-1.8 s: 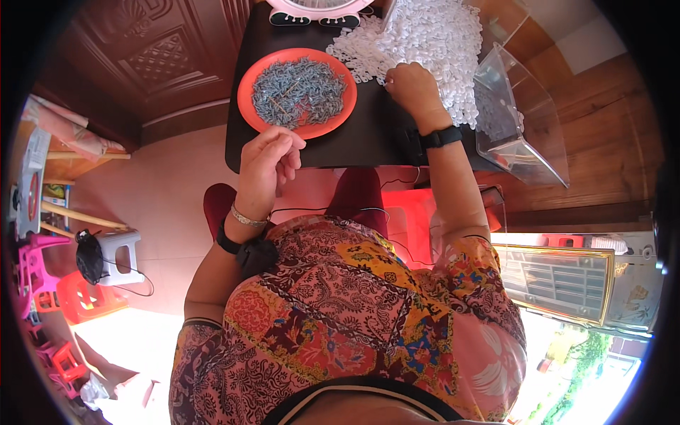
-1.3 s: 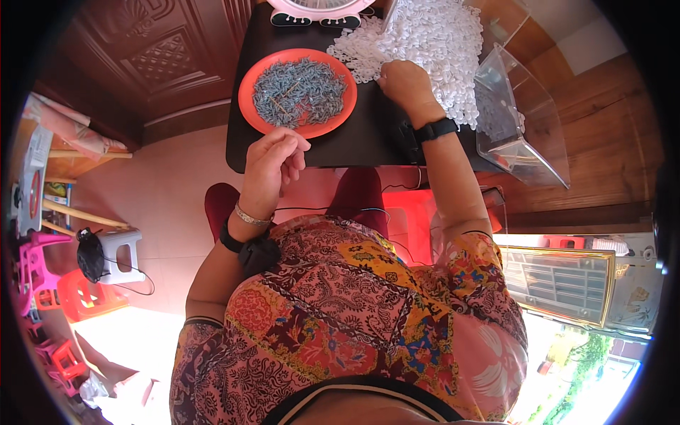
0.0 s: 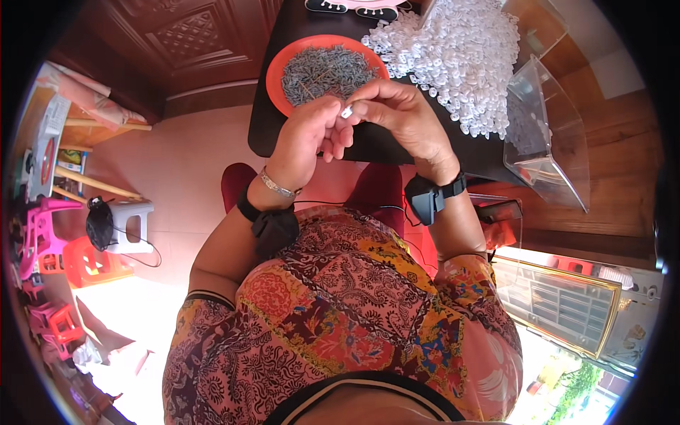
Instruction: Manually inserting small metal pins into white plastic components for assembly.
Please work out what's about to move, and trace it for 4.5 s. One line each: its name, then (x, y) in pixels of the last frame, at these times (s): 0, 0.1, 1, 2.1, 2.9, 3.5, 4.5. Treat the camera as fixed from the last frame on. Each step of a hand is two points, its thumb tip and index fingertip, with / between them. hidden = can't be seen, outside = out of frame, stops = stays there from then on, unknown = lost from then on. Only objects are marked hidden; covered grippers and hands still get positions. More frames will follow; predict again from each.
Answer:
white plastic shell piece: (346, 112) (339, 120) (305, 121) (337, 95) (295, 81) (330, 36) (357, 30)
small metal pin: hidden hidden hidden hidden (342, 44) (355, 24) (366, 33)
left hand: (330, 101)/(352, 122) (329, 107)/(346, 128) (302, 121)/(309, 134) (333, 98)/(331, 94) (292, 84)/(290, 85) (331, 37)/(333, 42) (355, 29)/(360, 39)
right hand: (356, 108)/(351, 108) (348, 115)/(343, 114) (344, 103)/(343, 96) (339, 73)/(333, 70) (354, 48)/(354, 43) (369, 28)/(368, 20) (373, 40)/(374, 32)

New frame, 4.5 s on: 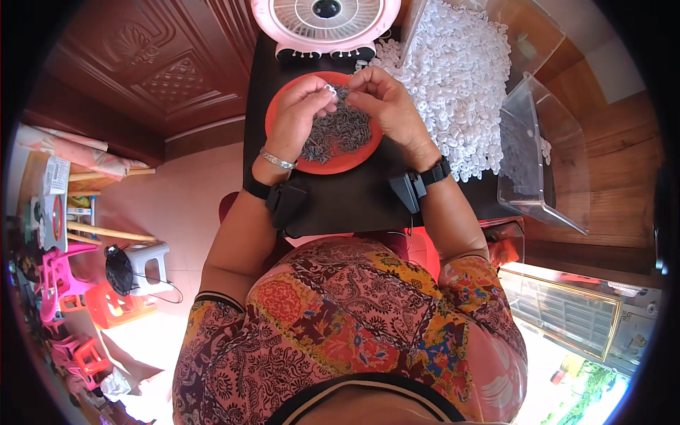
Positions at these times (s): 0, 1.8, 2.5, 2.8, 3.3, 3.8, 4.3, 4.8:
right hand: (350, 97)/(350, 87) (347, 99)/(344, 95) (344, 97)/(343, 96) (344, 99)/(342, 94) (345, 101)/(343, 94) (345, 105)/(342, 101) (349, 106)/(348, 102) (354, 87)/(353, 91)

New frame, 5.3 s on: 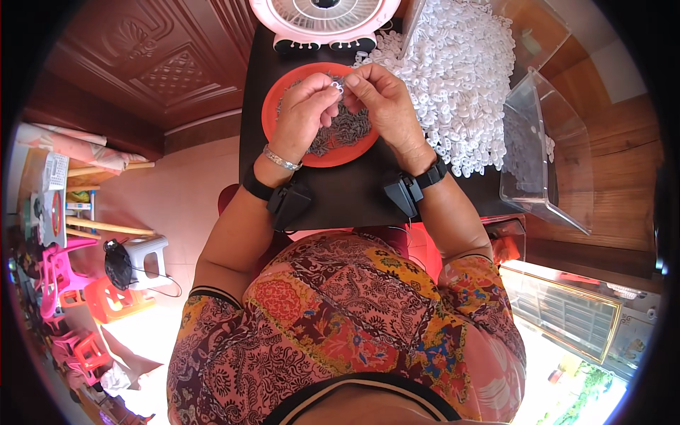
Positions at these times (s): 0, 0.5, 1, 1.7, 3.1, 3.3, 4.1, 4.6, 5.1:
left hand: (335, 87)/(337, 100) (337, 91)/(339, 104) (337, 91)/(339, 104) (337, 89)/(338, 104) (327, 84)/(335, 95) (322, 81)/(332, 94) (336, 93)/(340, 102) (335, 93)/(341, 103) (329, 87)/(341, 95)
right hand: (350, 79)/(347, 85) (345, 84)/(345, 89) (345, 85)/(345, 90) (416, 80)/(418, 71) (352, 90)/(344, 78) (347, 96)/(338, 86) (356, 84)/(347, 78) (349, 90)/(342, 83) (340, 103)/(336, 77)

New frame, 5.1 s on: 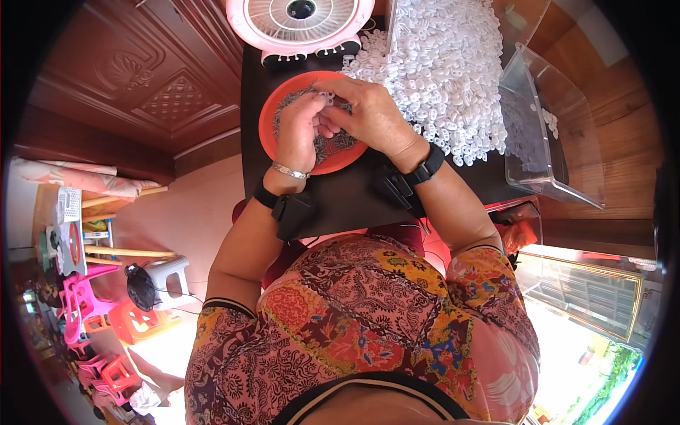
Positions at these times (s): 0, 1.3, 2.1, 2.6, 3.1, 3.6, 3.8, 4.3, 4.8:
white plastic shell piece: (324, 96) hidden (317, 103) (319, 108) (324, 108) (327, 109) (324, 107) (325, 113) (324, 96)
white plastic cover piece: (327, 95) hidden (318, 101) (320, 107) (325, 106) (328, 108) (325, 105) (326, 112) (325, 95)
left hand: (318, 96)/(331, 101) (312, 100)/(328, 108) (304, 94)/(315, 104) (305, 101)/(314, 113) (311, 102)/(316, 110) (312, 105)/(316, 111) (308, 102)/(316, 104) (310, 104)/(322, 111) (305, 93)/(314, 105)
right hand: (330, 109)/(323, 85) (322, 110)/(316, 98) (321, 114)/(321, 94) (320, 119)/(319, 102) (323, 117)/(320, 98) (323, 118)/(323, 102) (322, 117)/(325, 99) (322, 124)/(326, 107) (322, 107)/(327, 95)

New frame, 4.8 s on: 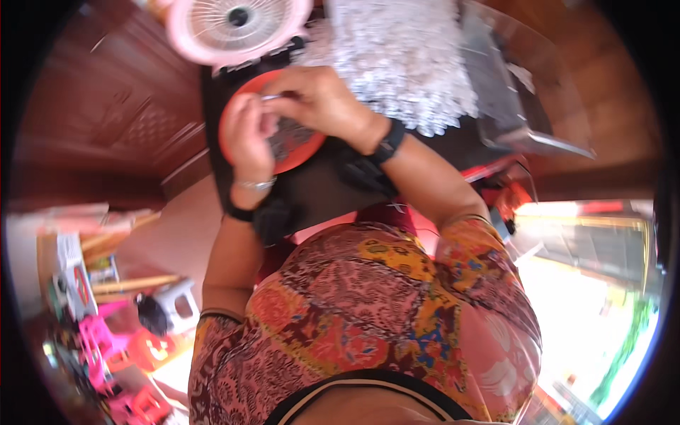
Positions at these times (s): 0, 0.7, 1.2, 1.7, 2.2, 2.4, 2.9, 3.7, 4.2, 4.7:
left hand: (252, 99)/(264, 108) (232, 89)/(243, 92) (216, 92)/(226, 93) (205, 93)/(214, 97) (206, 92)/(214, 92) (211, 87)/(220, 90) (209, 93)/(217, 100) (222, 81)/(228, 84) (266, 59)/(272, 61) (259, 50)/(264, 49)
right hand: (269, 108)/(271, 95) (495, 179)/(496, 179) (457, 178)/(460, 181) (447, 184)/(451, 187) (443, 180)/(451, 188) (446, 173)/(448, 184) (448, 181)/(448, 185) (455, 165)/(455, 166) (442, 158)/(440, 158) (382, 96)/(380, 90)

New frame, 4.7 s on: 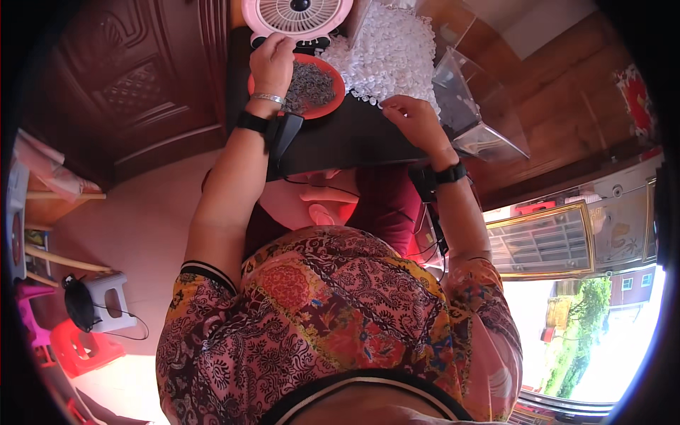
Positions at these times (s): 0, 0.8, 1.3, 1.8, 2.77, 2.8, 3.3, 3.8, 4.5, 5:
white plastic shell piece: hidden (355, 95) (353, 107) (338, 96) (293, 67) (293, 66) (283, 58) (289, 60) (324, 88) (303, 73)
left hand: (290, 38)/(291, 40) (274, 64)/(271, 66) (267, 55)/(267, 61) (315, 73)/(315, 81) (292, 67)/(296, 82) (293, 67)/(297, 83) (283, 60)/(289, 75) (288, 61)/(294, 76) (322, 90)/(320, 93) (296, 70)/(305, 84)
right hand: (386, 111)/(383, 107) (358, 97)/(361, 98) (362, 103)/(362, 103) (321, 81)/(318, 75) (313, 118)/(311, 110) (313, 116)/(312, 111) (310, 113)/(310, 107) (310, 98)/(315, 100) (319, 73)/(315, 93) (316, 76)/(307, 87)

